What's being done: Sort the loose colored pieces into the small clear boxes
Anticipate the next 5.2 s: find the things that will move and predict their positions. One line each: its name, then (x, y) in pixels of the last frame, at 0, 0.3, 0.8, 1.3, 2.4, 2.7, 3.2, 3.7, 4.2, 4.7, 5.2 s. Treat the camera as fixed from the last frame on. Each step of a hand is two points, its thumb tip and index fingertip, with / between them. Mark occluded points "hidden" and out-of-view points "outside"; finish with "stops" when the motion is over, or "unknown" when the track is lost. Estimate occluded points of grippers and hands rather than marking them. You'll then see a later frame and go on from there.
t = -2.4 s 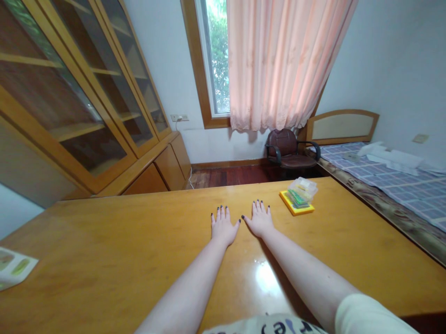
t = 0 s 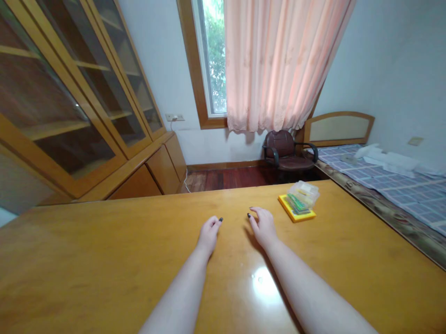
small clear plastic box: (305, 187) (305, 187) (305, 187) (305, 187) (305, 187) (305, 187) (305, 187) (297, 190) (243, 202) (229, 219) (229, 219)
left hand: (220, 219)/(215, 227) (225, 218)/(219, 226) (229, 221)/(223, 227) (227, 218)/(221, 225) (228, 220)/(228, 224) (228, 220)/(228, 224) (228, 220)/(229, 224) (228, 221)/(229, 224) (223, 214)/(227, 212) (228, 215)/(226, 210) (229, 215)/(230, 212)
right hand: (250, 214)/(249, 209) (248, 213)/(247, 207) (245, 214)/(244, 210) (244, 215)/(244, 211) (294, 183)/(303, 172) (295, 188)/(299, 179) (318, 187)/(316, 186) (302, 194)/(303, 188) (250, 207)/(251, 199) (229, 223)/(228, 215) (232, 219)/(228, 217)

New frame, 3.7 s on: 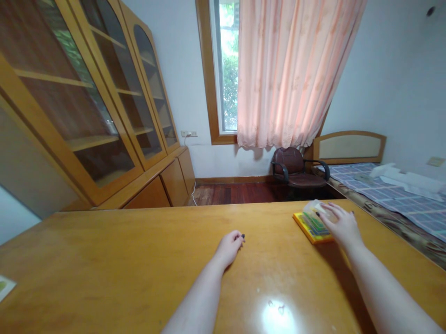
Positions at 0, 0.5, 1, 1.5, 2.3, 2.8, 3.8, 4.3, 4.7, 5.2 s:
small clear plastic box: (316, 208) (261, 218) (245, 236) (244, 236) (248, 237) (244, 232) (247, 230) (244, 232) (243, 231) (221, 230)
left hand: (242, 239)/(243, 242) (237, 230)/(241, 229) (243, 232)/(239, 226) (244, 232)/(244, 229) (245, 234)/(244, 227) (240, 230)/(234, 219) (243, 231)/(239, 219) (242, 230)/(235, 219) (246, 236)/(241, 226) (226, 236)/(219, 223)
right hand: (321, 213)/(321, 206) (266, 224)/(266, 216) (244, 241)/(242, 232) (248, 236)/(242, 234) (252, 233)/(249, 241) (252, 234)/(247, 228) (254, 230)/(250, 225) (243, 249)/(242, 225) (247, 240)/(244, 229) (264, 221)/(260, 221)

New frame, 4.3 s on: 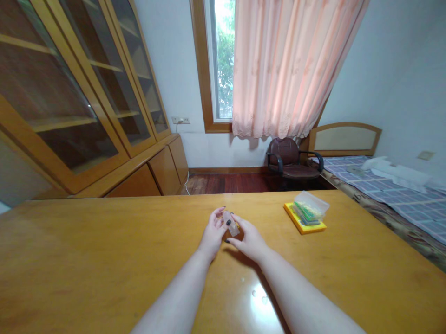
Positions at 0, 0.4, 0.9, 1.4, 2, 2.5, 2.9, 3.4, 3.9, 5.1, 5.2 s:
small clear plastic box: (231, 224) (230, 223) (208, 221) (204, 224) stops
clear plastic box for white pieces: (312, 202) (312, 202) (312, 202) (312, 202) (312, 202) (312, 202) (312, 202) (307, 203) (248, 224) (240, 225) (240, 225)
left hand: (229, 221)/(224, 210) (233, 227)/(230, 216) (214, 227)/(207, 214) (255, 266)/(257, 238) (266, 272)/(259, 237) (266, 274)/(261, 241) (251, 247)/(251, 232) (248, 242)/(250, 233) (233, 226)/(236, 213) (240, 225)/(238, 220) (241, 225)/(238, 220)
right hand: (230, 240)/(230, 216) (235, 231)/(233, 220) (253, 211)/(250, 212) (265, 210)/(260, 211) (267, 212)/(265, 212) (267, 210)/(264, 211) (293, 205)/(303, 195) (303, 208)/(313, 201) (254, 231)/(255, 221) (247, 229)/(240, 223) (247, 229)/(240, 224)

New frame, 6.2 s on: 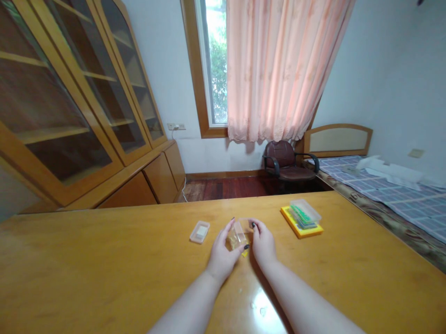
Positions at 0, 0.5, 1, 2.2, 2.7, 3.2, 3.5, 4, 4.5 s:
small clear plastic box: (200, 232) (200, 232) (200, 232) (200, 232) (200, 232) (192, 229) (185, 230) stops
clear plastic box for white pieces: (240, 234) (246, 241) (235, 239) (233, 236) (234, 233) (240, 226) (241, 225) (231, 228) (220, 224)
left hand: (242, 245)/(233, 221) (249, 256)/(245, 228) (224, 231)/(230, 219) (228, 230)/(223, 219) (234, 234)/(228, 219) (222, 235)/(208, 223) (214, 232)/(205, 218) (229, 234)/(226, 219) (223, 236)/(219, 222)
right hand: (255, 226)/(249, 221) (255, 224)/(252, 217) (252, 226)/(248, 218) (234, 249)/(232, 224) (236, 243)/(232, 229) (241, 235)/(241, 224) (242, 234)/(241, 223) (239, 238)/(237, 225) (242, 234)/(238, 227)

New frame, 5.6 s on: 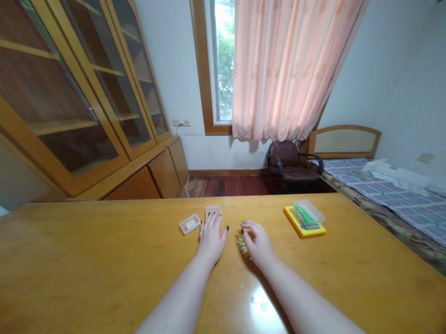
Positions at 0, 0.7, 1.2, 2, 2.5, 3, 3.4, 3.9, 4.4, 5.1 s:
clear plastic box for green pieces: (308, 212) (303, 210) (264, 214) (241, 229) (238, 229) (237, 231) (239, 232) (240, 231) (241, 234) (243, 235)
left hand: (225, 229)/(221, 217) (225, 229)/(225, 220) (231, 230)/(230, 217) (237, 233)/(232, 215) (241, 235)/(232, 216) (240, 234)/(235, 219) (238, 235)/(227, 213) (239, 239)/(234, 218) (243, 244)/(240, 221) (245, 249)/(243, 222)
right hand: (246, 232)/(241, 228) (304, 210)/(318, 200) (267, 222)/(266, 211) (243, 238)/(241, 223) (243, 237)/(239, 226) (246, 235)/(239, 230) (251, 227)/(244, 227) (252, 226)/(247, 224) (253, 223)/(249, 221) (256, 220)/(252, 218)

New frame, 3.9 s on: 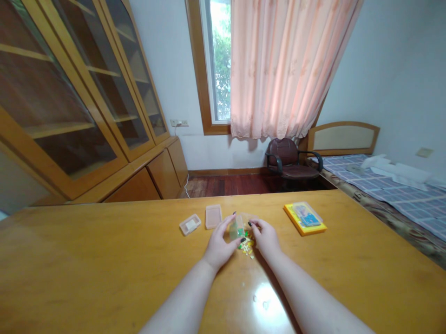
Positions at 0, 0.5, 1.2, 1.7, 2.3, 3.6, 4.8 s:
left hand: (240, 238)/(234, 217) (243, 243)/(241, 220) (246, 248)/(243, 221) (238, 234)/(233, 216) (240, 242)/(238, 220) (239, 237)/(234, 216) (236, 231)/(227, 213)
right hand: (252, 224)/(248, 222) (254, 221)/(249, 220) (257, 219)/(253, 217) (247, 229)/(242, 224) (249, 225)/(243, 224) (246, 228)/(242, 226) (244, 234)/(242, 223)

